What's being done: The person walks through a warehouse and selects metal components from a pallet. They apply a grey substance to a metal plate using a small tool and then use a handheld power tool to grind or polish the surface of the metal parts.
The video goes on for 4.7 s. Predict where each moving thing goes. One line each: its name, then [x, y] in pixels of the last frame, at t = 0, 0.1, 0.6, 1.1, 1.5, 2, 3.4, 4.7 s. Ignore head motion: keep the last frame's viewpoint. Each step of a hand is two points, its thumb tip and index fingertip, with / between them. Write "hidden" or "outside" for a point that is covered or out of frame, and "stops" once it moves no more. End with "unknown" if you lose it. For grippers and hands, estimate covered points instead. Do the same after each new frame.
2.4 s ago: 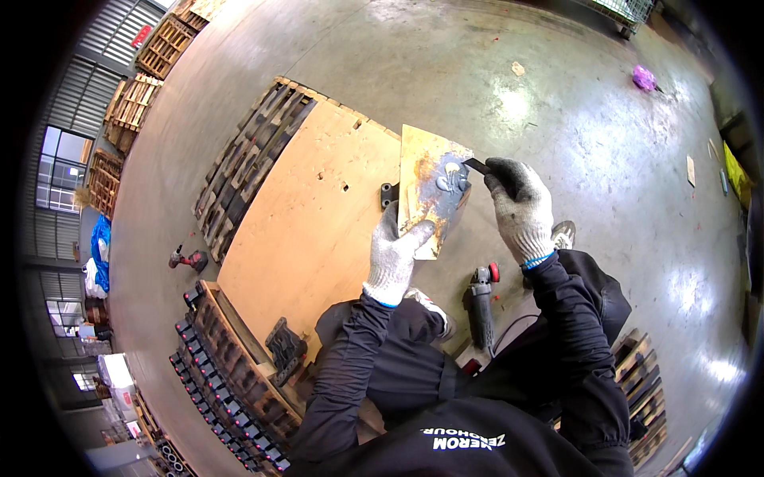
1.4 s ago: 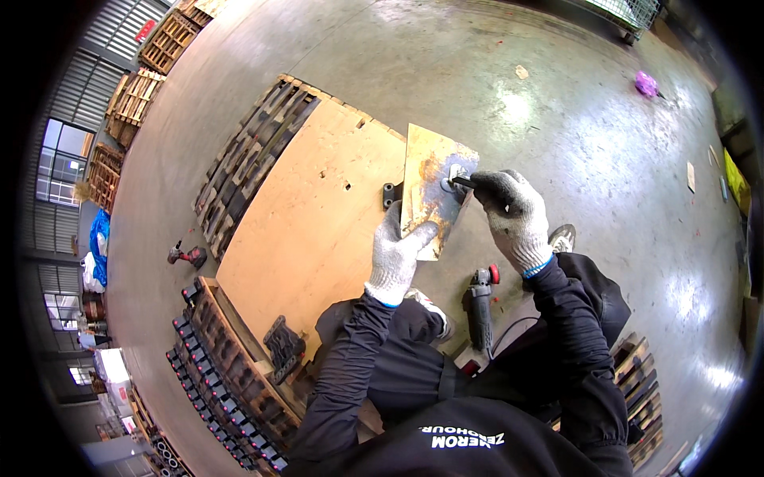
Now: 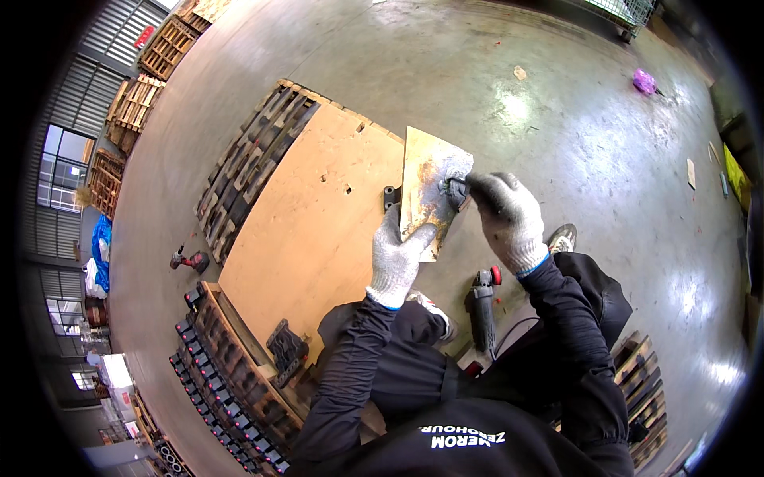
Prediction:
thin dark metal blade: [461, 182] [467, 181] [462, 188] [459, 191] [472, 172] [472, 173] [462, 192] [460, 181]

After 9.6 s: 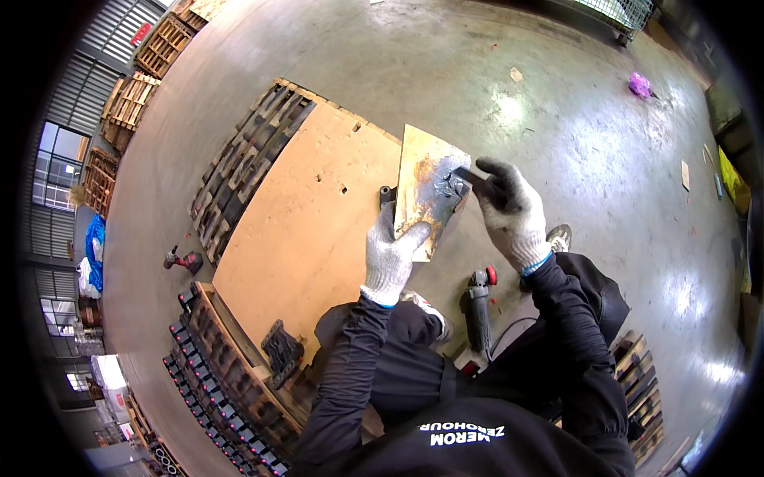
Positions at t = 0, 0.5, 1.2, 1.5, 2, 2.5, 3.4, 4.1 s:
thin dark metal blade: [470, 178] [467, 177] [448, 185] [462, 172] [442, 185] [457, 175] [443, 187] [444, 191]
left hand: [425, 225]/[419, 207] [426, 225]/[419, 210] [423, 222]/[414, 205] [426, 223]/[418, 206] [419, 222]/[412, 204] [421, 224]/[411, 208] [402, 217]/[407, 196] [401, 220]/[410, 199]
right hand: [482, 189]/[481, 176] [480, 188]/[480, 177] [468, 203]/[462, 189] [479, 187]/[476, 173] [465, 205]/[454, 191] [474, 192]/[469, 177] [466, 205]/[456, 189] [477, 211]/[455, 195]

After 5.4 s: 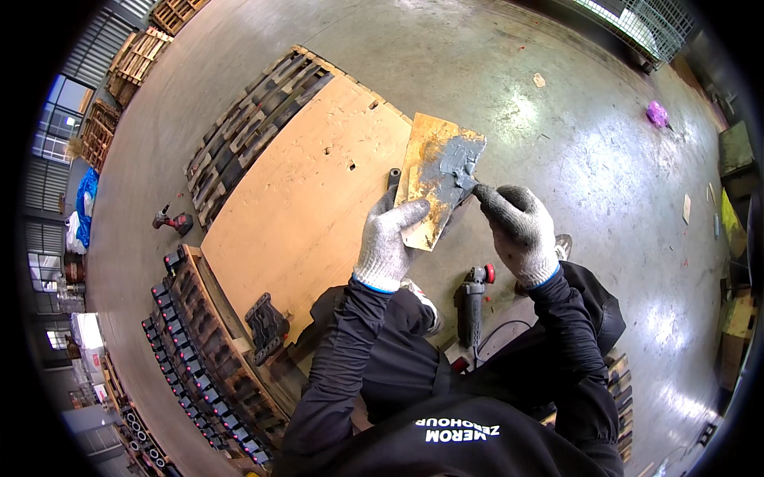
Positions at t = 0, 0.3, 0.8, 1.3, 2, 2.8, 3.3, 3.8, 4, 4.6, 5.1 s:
small wooden board with grey putty: [437, 175] [436, 176] [434, 176] [433, 177] [449, 178] [458, 179] [321, 170] [333, 257] [342, 262] stops
thin dark metal blade: [470, 185] [469, 184] [466, 185] [467, 187] [498, 179] [508, 161] [530, 167] [552, 178] [580, 166] [565, 180] [486, 207]
left hand: [419, 201]/[426, 181] [419, 200]/[426, 180] [417, 202]/[426, 181] [413, 198]/[424, 182] [428, 207]/[435, 186] [438, 204]/[440, 184] [313, 195]/[322, 178] [339, 269]/[343, 263] [346, 272]/[348, 268] [335, 244]/[330, 236] [470, 238]/[466, 242]
right hand: [496, 210]/[482, 191] [498, 213]/[482, 192] [498, 216]/[478, 192] [495, 214]/[480, 194] [513, 188]/[499, 190] [520, 186]/[516, 164] [542, 180]/[525, 170] [563, 180]/[553, 177] [580, 183]/[574, 177] [560, 193]/[555, 183] [490, 237]/[483, 228]

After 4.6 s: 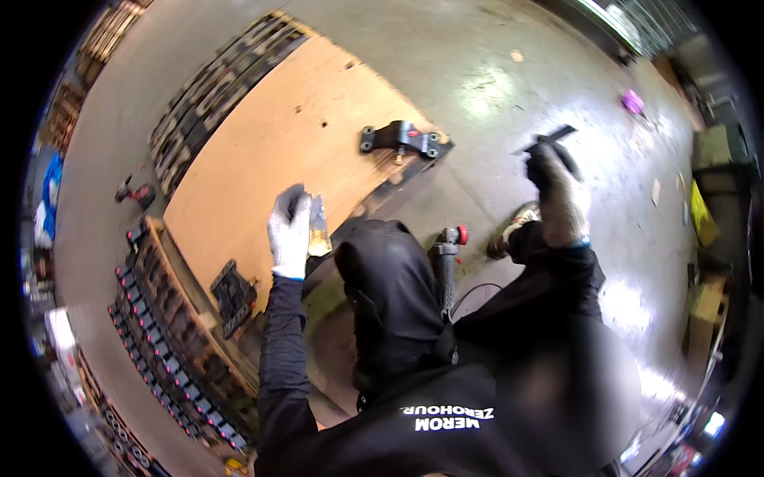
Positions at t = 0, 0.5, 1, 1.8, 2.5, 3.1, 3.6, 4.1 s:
thin dark metal blade: [549, 140] [499, 165] [407, 120] [289, 134] [462, 91] [394, 87] [327, 92] [335, 86]
black metal mounting bracket with red dot: [400, 138] [400, 138] [400, 138] [400, 138] [394, 142] [324, 152] stops
angle grinder with red disc: [444, 266] [444, 266] [444, 266] [444, 266] hidden hidden [460, 254] [479, 184]
left hand: [309, 201]/[305, 193] [462, 184]/[455, 190] [387, 156]/[388, 157] [322, 154]/[335, 151] [451, 127]/[449, 129] [396, 118]/[402, 122] [348, 117]/[357, 115] [353, 101]/[365, 104]
right hand: [546, 151]/[539, 143] [484, 182]/[474, 175] [616, 255]/[620, 241] [480, 172]/[479, 155] [399, 154]/[399, 158] [357, 189]/[357, 181] [438, 271]/[465, 266] [467, 199]/[473, 180]

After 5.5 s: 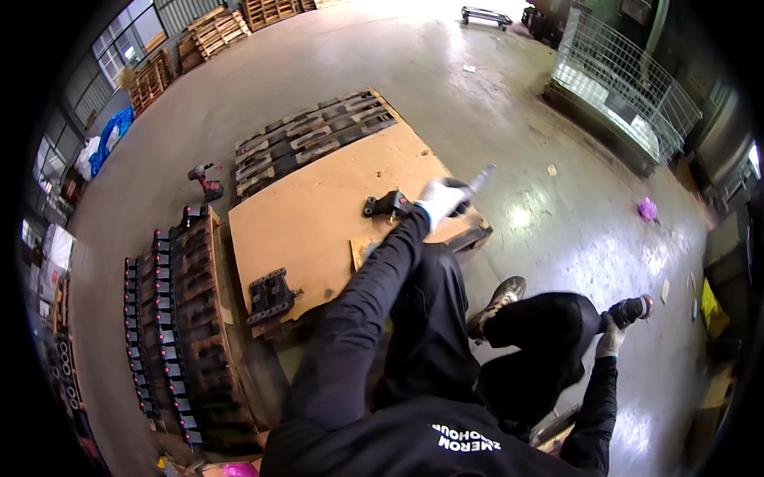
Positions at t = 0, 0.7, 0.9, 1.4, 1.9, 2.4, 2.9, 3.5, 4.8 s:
thin dark metal blade: [479, 182] [473, 231] [476, 238] [481, 237] [480, 236] [488, 231] stops
angle grinder with red disc: [622, 315] [564, 343] [563, 349] [561, 350] [555, 352] [557, 346] [560, 339] [574, 264] [515, 238]
left hand: [477, 192]/[476, 196] [461, 239]/[460, 245] [464, 245]/[461, 252] [471, 247]/[458, 249] [472, 246]/[458, 243] [464, 225]/[446, 229] [458, 209]/[443, 218] [528, 239]/[516, 239] [539, 277]/[532, 267]
right hand: [612, 319]/[618, 314] [544, 362]/[550, 354] [546, 365]/[552, 358] [545, 365]/[549, 359] [540, 369]/[544, 363] [541, 357]/[545, 350] [547, 344]/[547, 345] [567, 270]/[568, 269] [510, 235]/[528, 223]

